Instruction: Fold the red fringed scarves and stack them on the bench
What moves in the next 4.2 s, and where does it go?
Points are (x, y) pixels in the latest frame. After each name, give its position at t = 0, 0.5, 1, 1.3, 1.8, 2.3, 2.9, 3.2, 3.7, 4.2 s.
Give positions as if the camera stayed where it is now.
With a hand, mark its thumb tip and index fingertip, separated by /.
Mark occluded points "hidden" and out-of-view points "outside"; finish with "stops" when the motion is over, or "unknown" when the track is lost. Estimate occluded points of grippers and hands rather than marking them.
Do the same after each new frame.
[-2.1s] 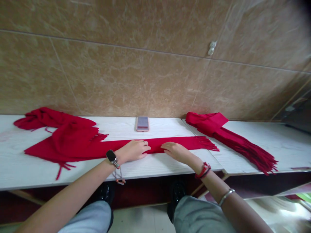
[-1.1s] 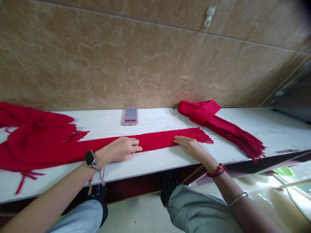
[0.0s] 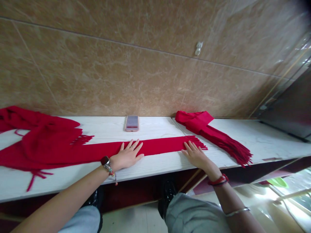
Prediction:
red fringed scarf: (96, 152) (97, 152) (96, 152) (95, 151) (95, 149) (94, 149) (94, 148) (100, 137) (126, 144) (125, 146)
left hand: (144, 155)/(143, 145) (143, 152)/(142, 142) (139, 151)/(139, 142) (141, 143)/(143, 140) (144, 141)/(144, 141) (145, 140)/(144, 142) (149, 131)/(147, 133) (165, 119)/(163, 120) (184, 133)/(183, 134) (166, 151)/(169, 141)

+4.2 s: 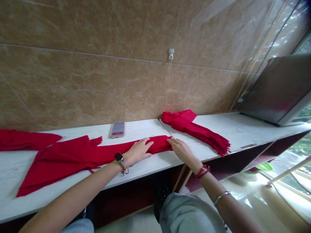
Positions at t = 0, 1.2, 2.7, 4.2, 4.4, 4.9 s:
left hand: (151, 153)/(153, 143) (148, 152)/(151, 145) (144, 150)/(149, 147) (144, 149)/(149, 148) (151, 143)/(154, 137) (152, 147)/(152, 138)
right hand: (172, 146)/(166, 142) (165, 145)/(162, 145) (169, 145)/(168, 148) (167, 145)/(167, 147) (159, 137)/(158, 135) (165, 139)/(163, 134)

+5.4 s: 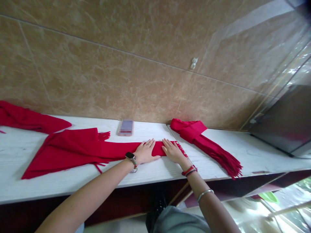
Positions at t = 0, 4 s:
red fringed scarf: (116, 150) (83, 156)
left hand: (161, 157)/(156, 141) outside
right hand: (164, 149)/(161, 143) (92, 166)/(91, 154)

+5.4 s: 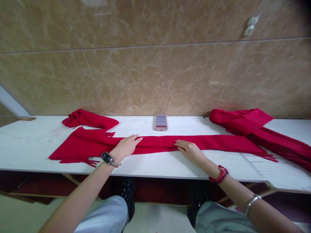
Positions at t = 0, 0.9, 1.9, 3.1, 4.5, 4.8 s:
red fringed scarf: (143, 144) (149, 145) (147, 147) (149, 144) stops
left hand: (132, 143)/(142, 138) (137, 146)/(144, 145) unknown
right hand: (179, 147)/(173, 145) (191, 147)/(180, 144) (193, 149)/(181, 147) (201, 145)/(198, 137) (214, 141)/(213, 134) (223, 140)/(221, 133)

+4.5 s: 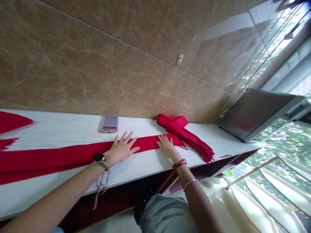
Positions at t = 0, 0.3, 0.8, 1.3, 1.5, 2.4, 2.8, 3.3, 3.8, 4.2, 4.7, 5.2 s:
red fringed scarf: (92, 151) (93, 152) (92, 150) (87, 155) (84, 156) (78, 159) (79, 157) (78, 153) (86, 152) (89, 151) (88, 152) (84, 156)
left hand: (139, 149)/(137, 140) (140, 151)/(141, 143) (129, 151)/(129, 141) (83, 162)/(89, 150) (78, 162)/(81, 150) (70, 166)/(72, 153) (68, 167)/(67, 153) (102, 155)/(101, 143) (99, 156)/(99, 144) (108, 151)/(106, 141) (121, 158)/(123, 146) (77, 161)/(82, 149)
right hand: (158, 142)/(158, 136) (164, 140)/(163, 135) (142, 145)/(141, 136) (129, 151)/(126, 143) (107, 155)/(104, 144) (87, 163)/(86, 152) (125, 151)/(122, 143) (112, 153)/(112, 143) (161, 142)/(158, 137) (168, 137)/(167, 134) (139, 155)/(135, 146) (113, 161)/(104, 156)

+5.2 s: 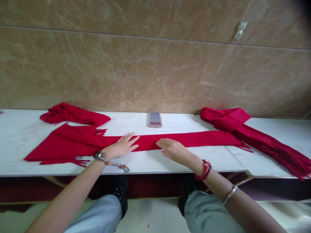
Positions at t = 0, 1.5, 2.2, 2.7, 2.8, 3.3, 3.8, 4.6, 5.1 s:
red fringed scarf: (141, 142) (141, 140) (138, 143) (132, 144) (132, 144) (139, 143) (139, 142) (132, 144) (132, 145)
left hand: (137, 145)/(138, 138) (175, 140)/(176, 135) (132, 147)/(131, 137) (116, 149)/(119, 141) (117, 149)/(120, 140) (123, 149)/(124, 142) (125, 146)/(128, 141) (111, 150)/(117, 151) (112, 143)/(116, 144)
right hand: (163, 150)/(155, 144) (186, 145)/(185, 146) (147, 147)/(145, 137) (131, 154)/(127, 145) (138, 153)/(134, 144) (180, 146)/(176, 137) unknown

